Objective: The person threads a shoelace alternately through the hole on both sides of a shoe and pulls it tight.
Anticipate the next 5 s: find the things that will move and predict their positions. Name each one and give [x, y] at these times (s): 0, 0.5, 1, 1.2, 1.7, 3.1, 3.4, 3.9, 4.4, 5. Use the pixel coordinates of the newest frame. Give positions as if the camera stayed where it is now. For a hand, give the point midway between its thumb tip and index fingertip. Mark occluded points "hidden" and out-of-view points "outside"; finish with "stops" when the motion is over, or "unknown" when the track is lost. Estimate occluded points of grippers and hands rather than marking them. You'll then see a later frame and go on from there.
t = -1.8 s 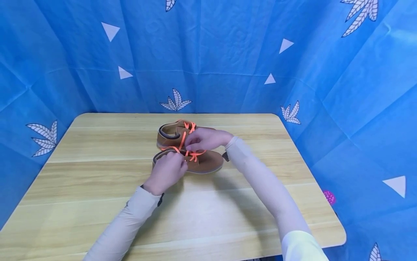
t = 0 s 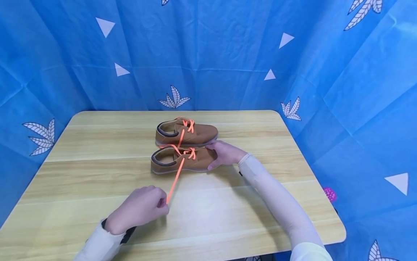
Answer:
left hand: [157, 210] [153, 218] [152, 217] [155, 214] [159, 211] [176, 149] stops
right hand: [200, 158] [200, 157] [201, 157] [200, 157] [183, 146] [171, 108] [177, 116] [184, 146] [184, 153] [182, 153]

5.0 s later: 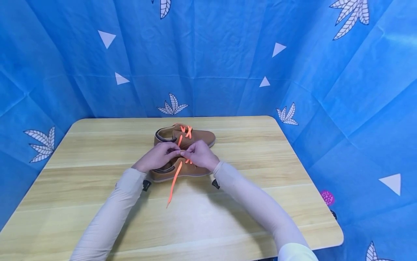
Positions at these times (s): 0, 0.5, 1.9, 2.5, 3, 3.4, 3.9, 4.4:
orange shoelace: [181, 162] [181, 163] [186, 156] [189, 155] [188, 155] [188, 155] [186, 152] [186, 152]
left hand: [178, 154] [176, 151] [159, 129] [148, 115] [140, 122] [135, 132] [142, 163] [149, 179]
right hand: [180, 157] [179, 158] [197, 164] [197, 164] [197, 164] [197, 164] [200, 163] [209, 165]

